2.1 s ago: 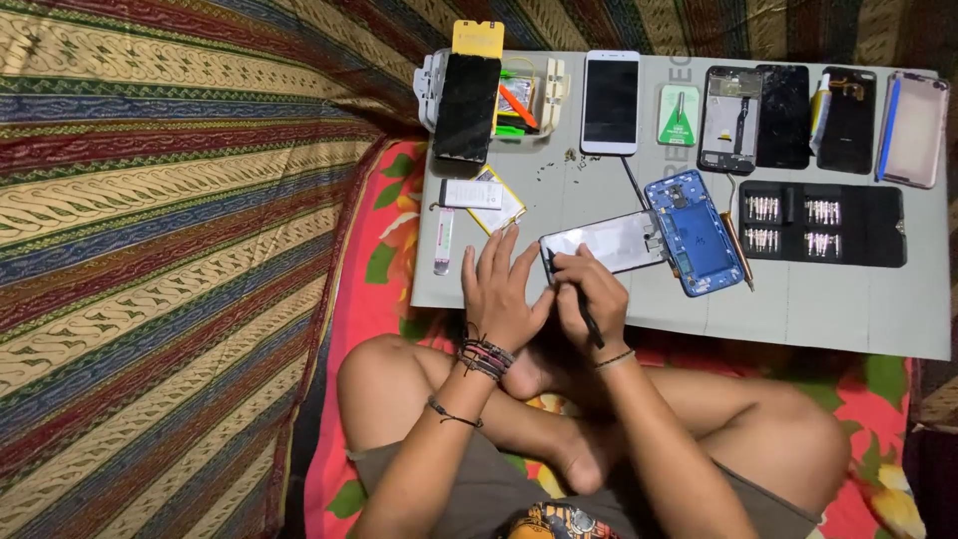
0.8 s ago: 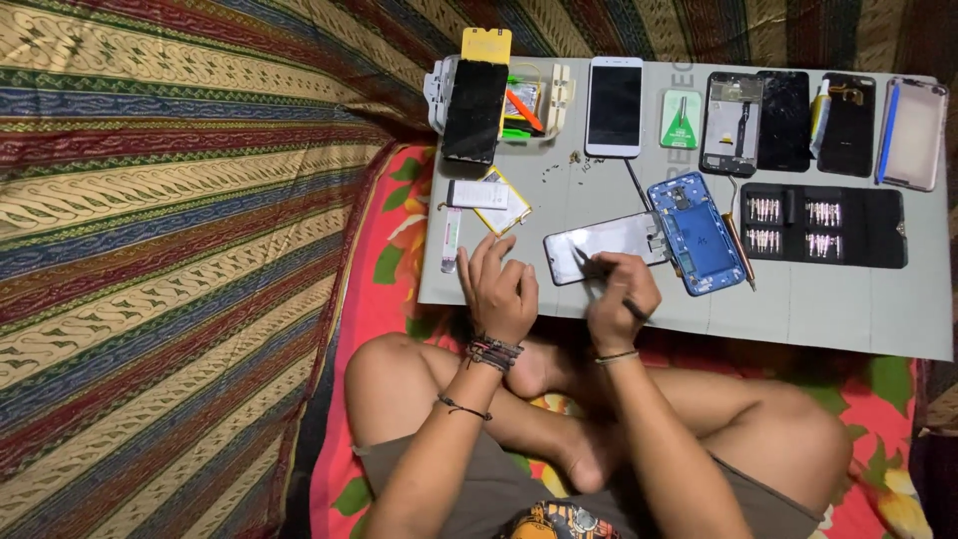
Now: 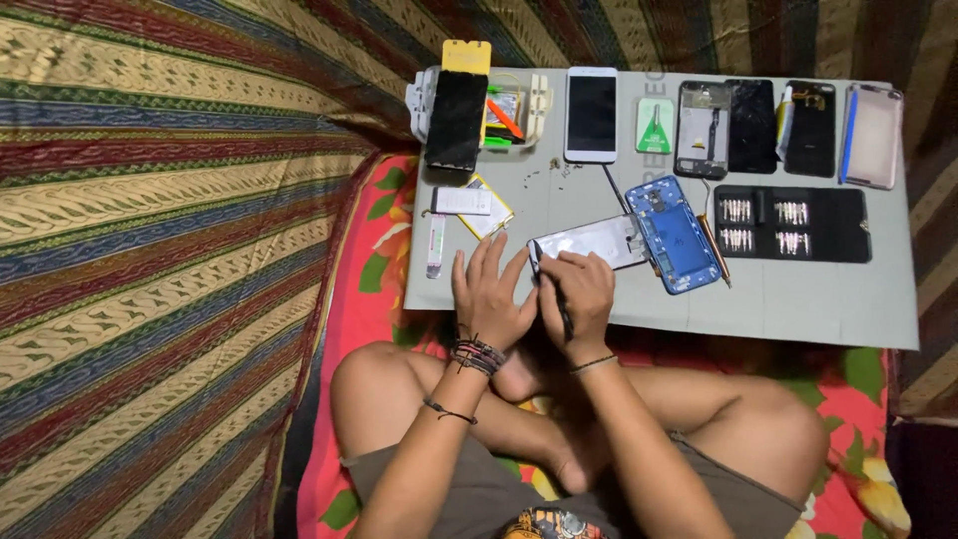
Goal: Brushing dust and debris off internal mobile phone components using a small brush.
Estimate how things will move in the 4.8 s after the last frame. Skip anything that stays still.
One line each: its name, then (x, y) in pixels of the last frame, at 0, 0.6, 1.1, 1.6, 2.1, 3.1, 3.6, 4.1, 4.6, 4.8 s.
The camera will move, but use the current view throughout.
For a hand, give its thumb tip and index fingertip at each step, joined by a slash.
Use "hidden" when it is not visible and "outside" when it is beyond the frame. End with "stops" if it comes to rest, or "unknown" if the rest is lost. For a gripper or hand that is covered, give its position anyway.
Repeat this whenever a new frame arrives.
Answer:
small black brush: (555, 292) (558, 288) (579, 283) stops
left hand: (539, 285)/(527, 249) (542, 281)/(528, 247) (547, 283)/(527, 251) (560, 280)/(545, 229) (562, 278)/(545, 230) (559, 282)/(545, 231) (558, 282)/(545, 232) (560, 280)/(544, 231) stops
right hand: (541, 274)/(539, 266) (546, 272)/(540, 266) (569, 264)/(563, 250) stops

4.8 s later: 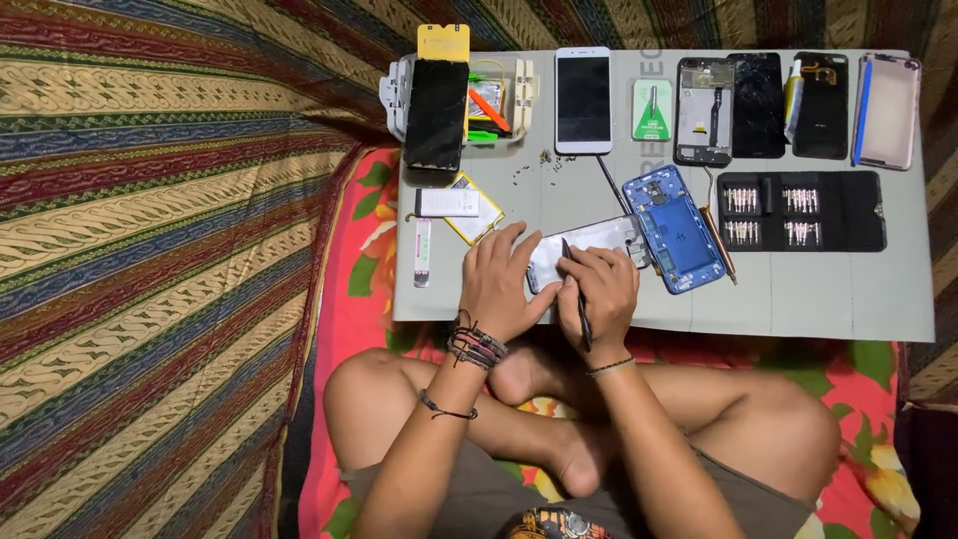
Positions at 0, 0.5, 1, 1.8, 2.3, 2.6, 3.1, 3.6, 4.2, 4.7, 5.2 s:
right hand: (563, 274)/(558, 260) (564, 273)/(557, 261) (563, 271)/(556, 260) (565, 270)/(556, 262) (564, 273)/(556, 264) (566, 275)/(558, 271) (576, 263)/(566, 261) stops

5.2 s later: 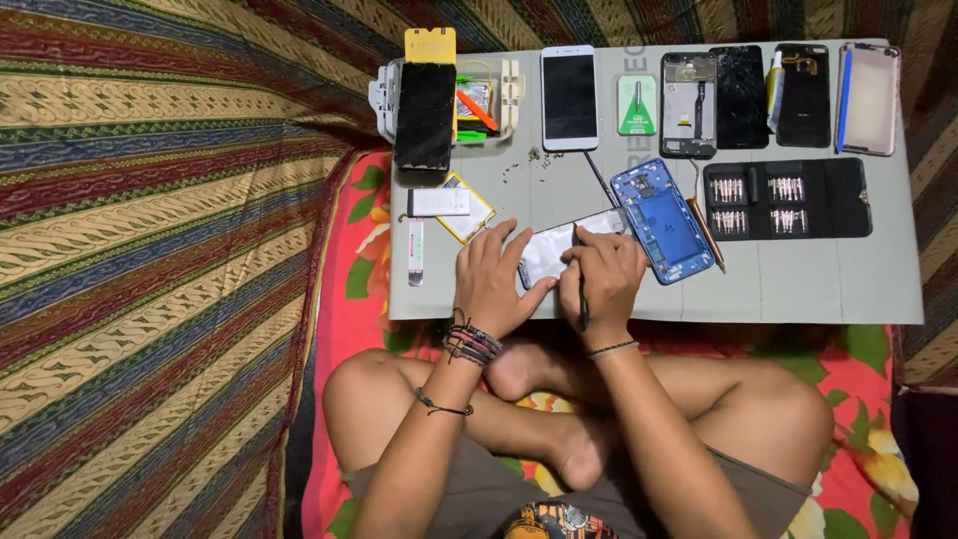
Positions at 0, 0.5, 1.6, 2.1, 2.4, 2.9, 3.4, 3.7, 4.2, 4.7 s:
small black brush: (579, 279) (573, 285) (610, 268) (590, 274) (588, 278) (600, 268) (590, 276) stops
right hand: (571, 257)/(565, 261) (560, 263)/(555, 267) (602, 244)/(598, 243) (578, 253)/(573, 250) (573, 255)/(568, 256) (594, 244)/(583, 243) (580, 255)/(572, 254) stops

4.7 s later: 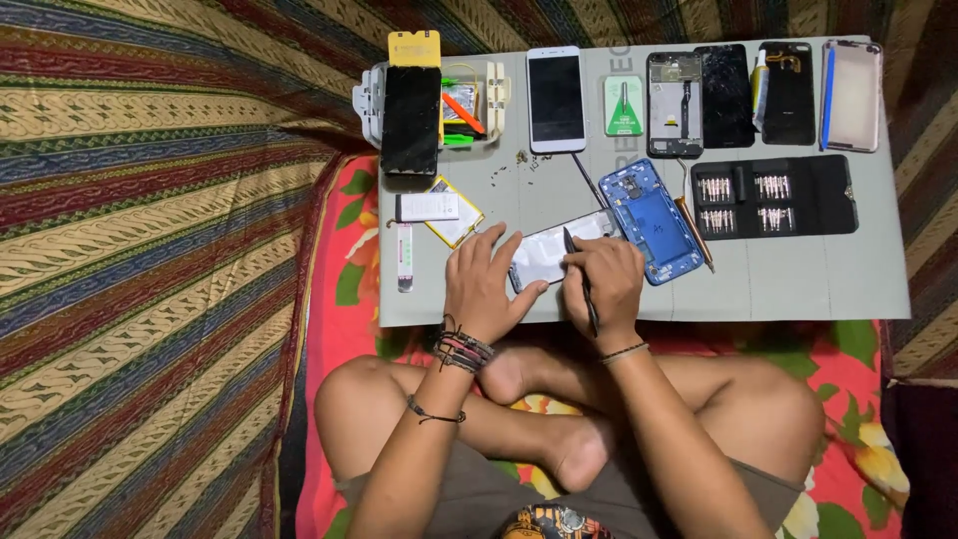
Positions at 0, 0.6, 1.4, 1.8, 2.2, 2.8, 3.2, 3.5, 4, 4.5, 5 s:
left hand: (549, 282)/(519, 234) (550, 282)/(519, 234) (547, 282)/(518, 234) (565, 278)/(555, 223) (559, 281)/(552, 228) (554, 281)/(549, 232) (554, 281)/(550, 236) stops
right hand: (572, 260)/(564, 262) (569, 264)/(565, 266) (575, 259)/(569, 261) (572, 261)/(568, 263) (581, 258)/(577, 257) stops

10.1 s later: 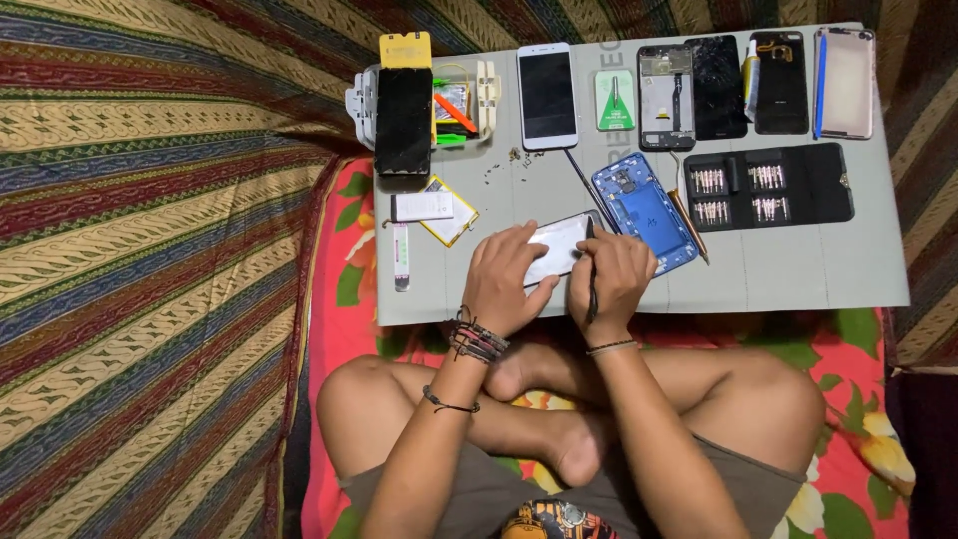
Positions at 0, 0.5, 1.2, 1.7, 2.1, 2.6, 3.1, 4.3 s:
right hand: (587, 250)/(577, 249) (581, 254)/(574, 256) (576, 255)/(568, 258) (571, 255)/(564, 252) (573, 252)/(565, 252) (572, 256)/(563, 255) (566, 261)/(557, 258) (592, 247)/(584, 239)

